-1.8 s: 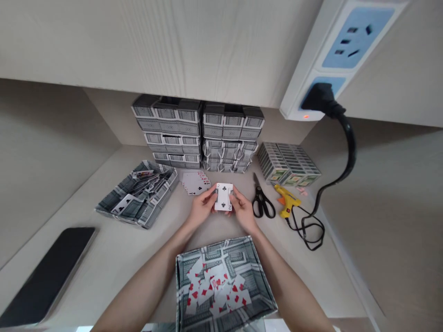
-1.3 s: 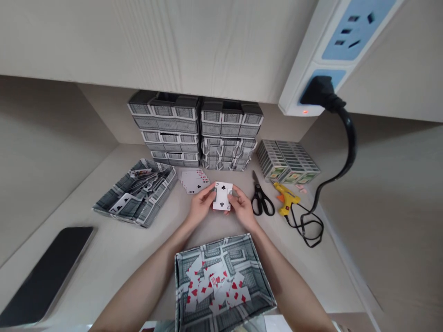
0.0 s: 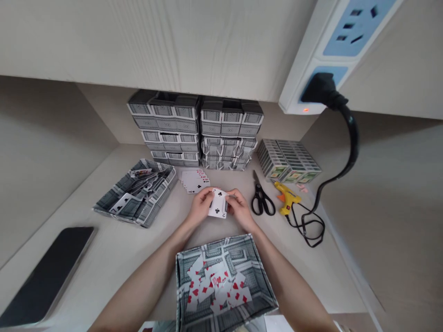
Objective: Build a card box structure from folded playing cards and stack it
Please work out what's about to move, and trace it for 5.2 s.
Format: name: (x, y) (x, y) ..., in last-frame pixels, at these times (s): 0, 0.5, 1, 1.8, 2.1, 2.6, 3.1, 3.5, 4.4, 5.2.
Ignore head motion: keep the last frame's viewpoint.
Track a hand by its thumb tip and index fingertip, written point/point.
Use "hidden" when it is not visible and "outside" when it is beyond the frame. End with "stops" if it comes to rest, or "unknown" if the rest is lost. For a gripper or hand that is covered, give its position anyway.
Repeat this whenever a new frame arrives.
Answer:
left hand: (215, 194)/(218, 192) (212, 195)/(217, 196) (213, 198)/(218, 200) (221, 199)/(220, 200) (220, 199)/(216, 204) (218, 195)/(215, 202) (221, 202)/(217, 206) (220, 198)/(215, 193) (220, 197)/(214, 200) (217, 194)/(218, 197)
right hand: (227, 198)/(227, 197) (225, 200)/(227, 200) (226, 197)/(221, 202) (224, 201)/(225, 203) (220, 205)/(223, 205) (219, 204)/(222, 204) (219, 204)/(222, 206) (224, 198)/(226, 200) (229, 197)/(231, 194) (225, 199)/(225, 194)

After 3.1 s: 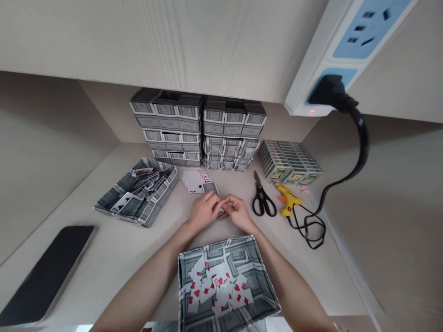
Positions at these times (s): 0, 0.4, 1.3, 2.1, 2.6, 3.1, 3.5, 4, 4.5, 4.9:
two of clubs playing card: (219, 208) (217, 201) (224, 197) (222, 198) (220, 203) (221, 205) (221, 205) (220, 207) (219, 213) (221, 207)
folded gray-backed playing card: hidden (218, 199) (225, 197) (222, 196) (220, 200) (221, 201) (221, 203) (220, 206) (219, 212) (221, 207)
left hand: (222, 202)/(219, 206) (221, 198)/(217, 193) (221, 197)/(215, 200) (219, 194)/(220, 197) (214, 193)/(216, 199) (213, 197)/(219, 193) (214, 196)/(219, 195) (214, 198)/(220, 199) (216, 202)/(220, 205) (215, 194)/(217, 194)
right hand: (221, 204)/(224, 206) (226, 198)/(228, 200) (230, 198)/(233, 195) (227, 199)/(227, 195) (227, 198)/(227, 199) (227, 199)/(226, 197) (228, 199)/(226, 198) (226, 201)/(227, 200) (225, 199)/(218, 207) (225, 200)/(221, 205)

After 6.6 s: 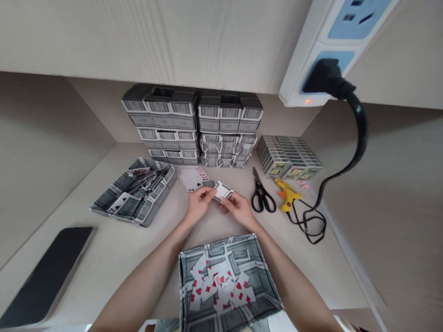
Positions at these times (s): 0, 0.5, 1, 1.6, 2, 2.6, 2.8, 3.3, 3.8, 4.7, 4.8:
two of clubs playing card: (222, 192) (227, 194) (227, 197) (223, 198) (223, 195) (219, 198) (220, 200) (218, 203) (210, 191) (218, 195) (218, 195)
folded gray-backed playing card: (222, 192) (227, 194) (227, 197) (223, 198) (223, 195) (221, 195) (223, 197) (222, 198) (236, 185) (228, 196) (228, 196)
left hand: (217, 192)/(217, 195) (218, 193)/(221, 196) (221, 198)/(222, 201) (221, 194)/(219, 193) (218, 195)/(220, 188) (213, 189)/(212, 191) (216, 193)/(217, 197) (220, 197)/(226, 201) (207, 186)/(215, 188) (219, 207)/(218, 207) (219, 206)/(217, 207)
right hand: (223, 199)/(222, 197) (231, 192)/(229, 197) (229, 195)/(228, 199) (223, 199)/(224, 202) (226, 196)/(226, 192) (228, 194)/(224, 191) (229, 194)/(226, 192) (228, 195)/(227, 193) (241, 187)/(242, 189) (228, 195)/(227, 197) (228, 195)/(227, 198)

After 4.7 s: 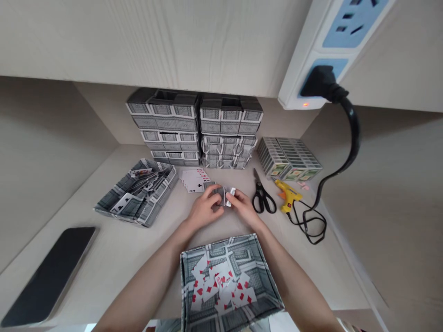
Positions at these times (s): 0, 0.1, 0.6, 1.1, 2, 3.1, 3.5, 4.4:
two of clubs playing card: (219, 196) (219, 196) (221, 197) (221, 198) (224, 199) (230, 200) (228, 199) (220, 196)
left hand: (220, 208)/(219, 207) (220, 207)/(218, 207) (221, 209)/(220, 208) (222, 209)/(220, 207) (227, 210)/(225, 189) (229, 215)/(228, 192) (222, 196)/(223, 190) (220, 209)/(219, 187)
right hand: (228, 196)/(228, 198) (228, 195)/(227, 198) (229, 195)/(232, 202) (226, 196)/(234, 202) (226, 197)/(234, 200) (225, 202)/(229, 186) (217, 211)/(227, 187) (228, 194)/(225, 188)

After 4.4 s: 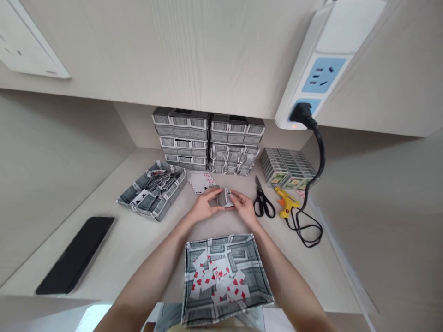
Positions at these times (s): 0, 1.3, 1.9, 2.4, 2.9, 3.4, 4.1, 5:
left hand: (224, 209)/(223, 190) (221, 207)/(224, 194) (220, 208)/(226, 196) (224, 207)/(225, 192) (228, 205)/(224, 188) (227, 204)/(225, 202) (223, 197)/(220, 203) (222, 198)/(219, 206)
right hand: (231, 197)/(229, 191) (228, 202)/(225, 205) (229, 202)/(227, 205) (225, 205)/(223, 197) (229, 201)/(229, 201) (232, 197)/(227, 215) (224, 205)/(226, 211) (231, 197)/(230, 211)

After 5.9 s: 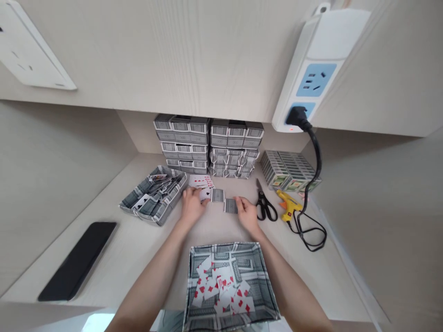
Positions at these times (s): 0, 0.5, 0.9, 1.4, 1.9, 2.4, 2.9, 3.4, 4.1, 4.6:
black ace playing card: (203, 194) (201, 185) (227, 203) (230, 200) (231, 198) (233, 203) (235, 200) (233, 203) (228, 208) (226, 205)
diamond face playing card: hidden (205, 192) (205, 192) (204, 194) (206, 187) (225, 199) (226, 202) (224, 205) (227, 206) (227, 203)
left hand: (207, 199)/(202, 189) (204, 191)/(194, 182) (226, 213)/(225, 196) (206, 198)/(201, 188) (208, 192)/(201, 183) (227, 208)/(221, 194) (222, 202)/(219, 199) (223, 204)/(221, 207) (223, 203)/(218, 210) (223, 202)/(221, 207)
right hand: (237, 199)/(233, 200) (236, 200)/(231, 202) (232, 202)/(232, 202) (236, 199)/(235, 202) (236, 199)/(235, 198) (232, 205)/(230, 202) (231, 204)/(233, 199) (230, 204)/(228, 201) (233, 199)/(230, 209) (231, 202)/(229, 204)

